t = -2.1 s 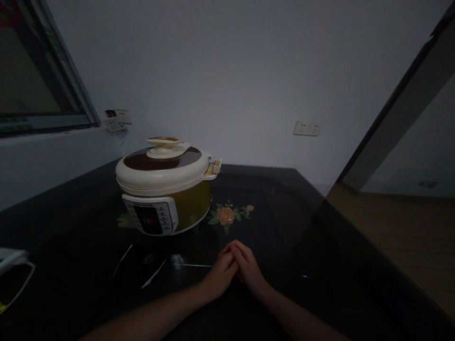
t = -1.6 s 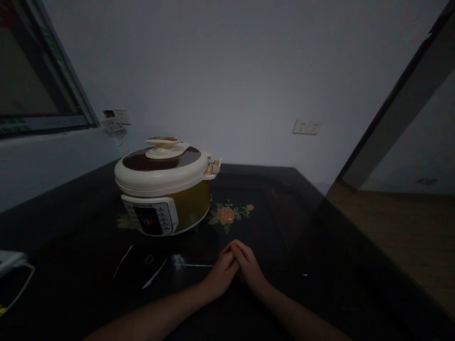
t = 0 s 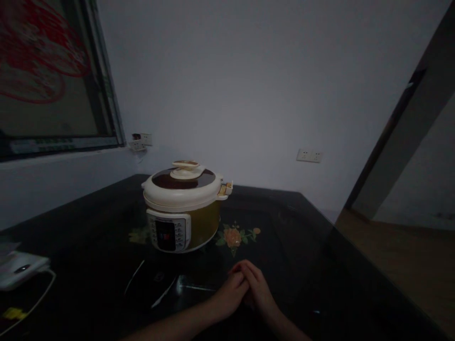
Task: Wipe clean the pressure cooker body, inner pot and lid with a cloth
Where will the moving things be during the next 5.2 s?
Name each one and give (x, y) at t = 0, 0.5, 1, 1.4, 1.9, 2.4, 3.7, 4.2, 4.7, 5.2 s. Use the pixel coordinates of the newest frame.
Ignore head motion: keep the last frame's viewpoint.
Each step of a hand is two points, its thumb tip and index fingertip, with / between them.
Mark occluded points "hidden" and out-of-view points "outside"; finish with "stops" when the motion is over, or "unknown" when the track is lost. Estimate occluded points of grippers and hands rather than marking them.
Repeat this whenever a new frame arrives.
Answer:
olive and cream pressure cooker body: (183, 223) (183, 223) (187, 226) (186, 227) (189, 227) (213, 235) (239, 239) (239, 237) (240, 232) (241, 234)
cream and brown cooker lid: (183, 184) (183, 184) (185, 184) (185, 183) (189, 183) (215, 189) (241, 193) stops
left hand: (254, 279)/(258, 288) (155, 191)/(162, 193) (153, 176)/(156, 177) (154, 176)/(155, 178) unknown
right hand: (241, 263)/(235, 271) (238, 227)/(237, 222) (221, 186)/(225, 185) (222, 186)/(226, 185) (228, 188)/(232, 186) (255, 193)/(256, 191) (280, 195)/(280, 195) (280, 195)/(279, 194) (282, 191)/(278, 190) (285, 264)/(280, 258)

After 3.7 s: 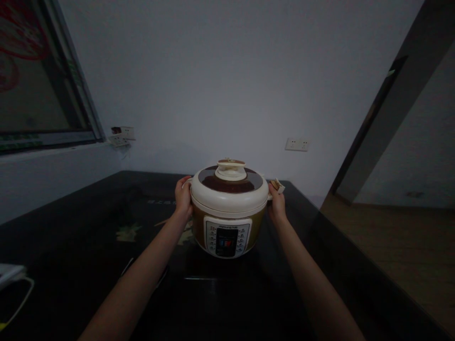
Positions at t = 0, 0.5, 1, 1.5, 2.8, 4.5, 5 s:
black cloth with white edging: (154, 279) (154, 279) (154, 279) (140, 284) (233, 300) (232, 286) (232, 286)
left hand: (192, 182)/(190, 178) (193, 182)/(190, 178) (189, 179)/(186, 175) (154, 265)/(162, 253) (235, 314)/(252, 291) (211, 238)/(227, 236) (197, 170)/(202, 174)
right hand: (268, 185)/(268, 184) (268, 185)/(268, 184) (270, 180)/(266, 179) (273, 248)/(269, 244) (268, 270)/(262, 271) (259, 247)/(249, 248) (222, 162)/(224, 157)

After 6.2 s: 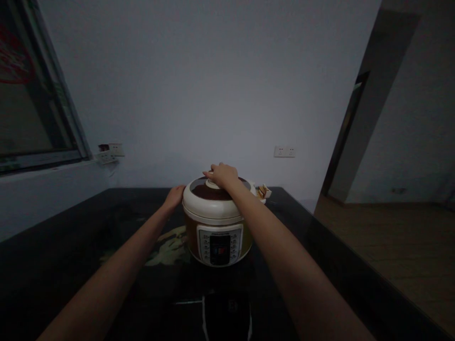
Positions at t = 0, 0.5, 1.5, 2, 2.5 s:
right hand: (202, 170)/(212, 171) (203, 171)/(213, 170) (205, 169)/(215, 170) (206, 170)/(217, 170) (207, 178)/(211, 172)

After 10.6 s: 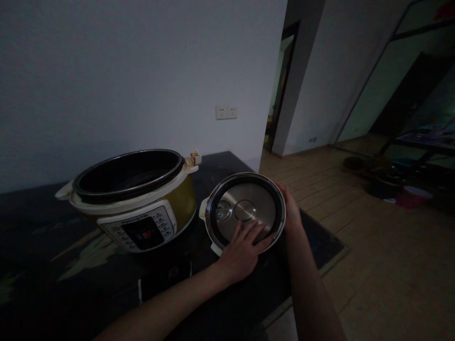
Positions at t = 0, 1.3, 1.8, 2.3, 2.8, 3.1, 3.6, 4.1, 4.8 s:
copper-colored inner pot with black interior: (130, 174) (130, 174) (130, 174) (130, 174) (130, 174) (139, 173) (141, 171) (115, 147) hidden
left hand: (254, 251)/(275, 234) (256, 246)/(265, 227) (237, 246)/(247, 229) (138, 255)/(162, 234) (89, 159)/(96, 157) (105, 171)/(99, 166) (103, 169)/(97, 162) (55, 140)/(52, 125) unknown
right hand: (282, 185)/(273, 182) (282, 187)/(275, 184) (290, 187)/(282, 185) unknown

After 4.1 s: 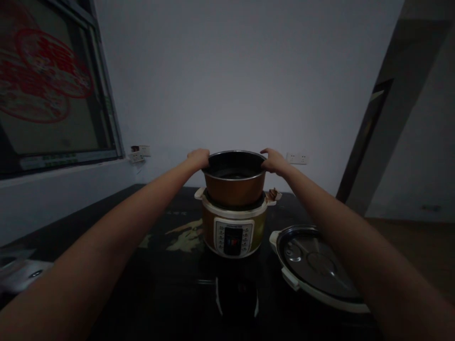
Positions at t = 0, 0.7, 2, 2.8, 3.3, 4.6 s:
copper-colored inner pot with black interior: (235, 176) (158, 196) (142, 272) (142, 270) (150, 264) (150, 264)
left hand: (209, 167)/(208, 159) (122, 157)/(121, 155) (123, 243)/(121, 243) (123, 241)/(121, 238) (223, 317)/(236, 313) unknown
right hand: (262, 167)/(261, 154) (208, 175)/(204, 164) (184, 253)/(187, 247) (191, 255)/(193, 243) (248, 289)/(243, 286) (221, 273)/(218, 260)

